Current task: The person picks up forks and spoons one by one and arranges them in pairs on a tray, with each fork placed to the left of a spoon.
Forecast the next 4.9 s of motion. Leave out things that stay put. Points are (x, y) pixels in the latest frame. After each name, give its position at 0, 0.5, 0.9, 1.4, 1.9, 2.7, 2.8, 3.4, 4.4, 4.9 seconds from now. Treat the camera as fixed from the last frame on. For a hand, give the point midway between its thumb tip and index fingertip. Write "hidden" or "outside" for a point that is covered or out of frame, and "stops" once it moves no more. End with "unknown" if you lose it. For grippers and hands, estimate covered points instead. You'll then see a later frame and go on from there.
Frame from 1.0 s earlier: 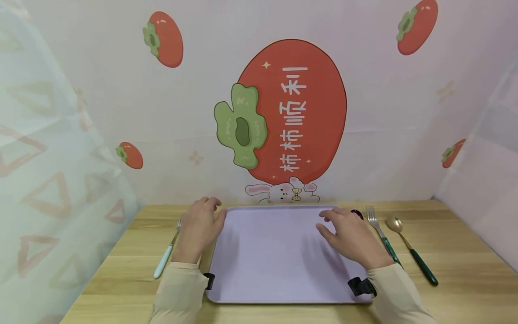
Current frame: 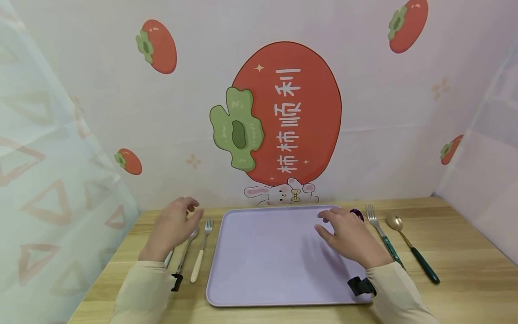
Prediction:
fork with light blue handle: (172, 251) (172, 251) (172, 251) (172, 251) (172, 251) (169, 253) (169, 253) (169, 253) (176, 236) (196, 230)
left hand: (195, 209) (181, 216) (174, 223) (169, 230) (168, 242) (163, 250) (163, 250) (162, 250) (174, 233) (193, 229)

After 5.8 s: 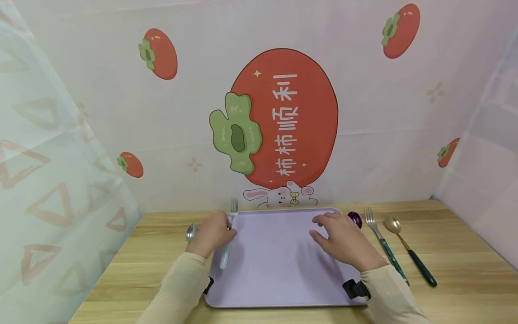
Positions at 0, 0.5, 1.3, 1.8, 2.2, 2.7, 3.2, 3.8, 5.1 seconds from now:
fork with light blue handle: (229, 234) (234, 241) (234, 247) stops
left hand: (224, 234) (230, 241) (230, 246) (229, 247) (229, 246) (228, 246) (229, 248) (229, 248) (222, 237)

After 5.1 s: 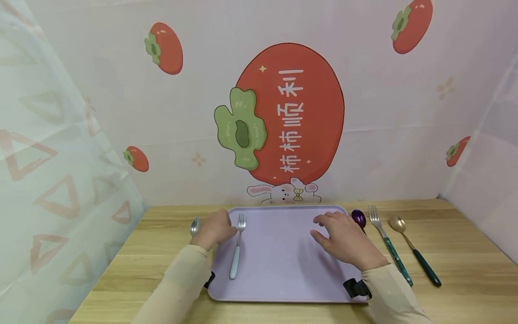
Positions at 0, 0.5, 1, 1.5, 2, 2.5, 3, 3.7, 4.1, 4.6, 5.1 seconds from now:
ornate silver spoon: (193, 234) (193, 234) (193, 234) (193, 234) (193, 234) (193, 234) (187, 249) stops
left hand: (226, 233) (217, 226) (203, 228) (186, 231) (177, 235) (177, 241) (180, 247) stops

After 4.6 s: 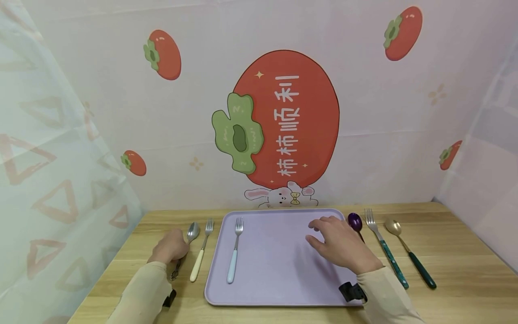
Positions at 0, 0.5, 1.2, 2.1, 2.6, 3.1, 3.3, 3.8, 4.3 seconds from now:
ornate silver spoon: (184, 250) (183, 251) (184, 244) (200, 237) (217, 237) (235, 239) (239, 240) (250, 242) (255, 246)
left hand: (178, 250) (176, 250) (177, 245) (193, 240) (210, 240) (228, 242) (233, 242) (242, 244) (249, 247)

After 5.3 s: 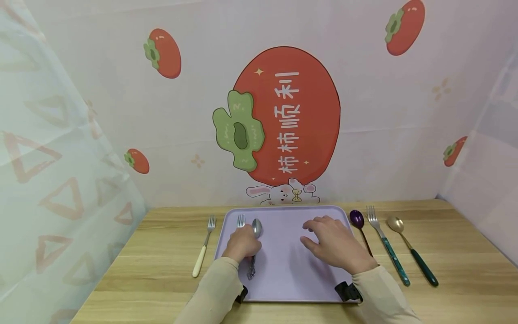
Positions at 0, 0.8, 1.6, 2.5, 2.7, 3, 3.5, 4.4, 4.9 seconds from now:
left hand: (250, 248) (251, 247) (247, 245) (240, 236) (234, 232) (220, 230) (206, 226) (199, 232) (201, 243)

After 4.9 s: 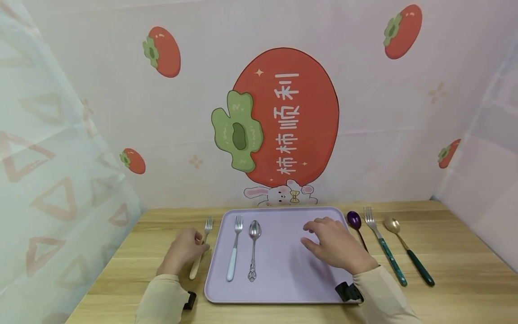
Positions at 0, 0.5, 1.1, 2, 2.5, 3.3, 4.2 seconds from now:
fork with cream handle: (202, 248) (201, 248) (199, 249) (201, 238) (211, 237) (243, 235) (271, 237)
left hand: (199, 245) (197, 250) (194, 250) (198, 242) (207, 241) (241, 238) (265, 244)

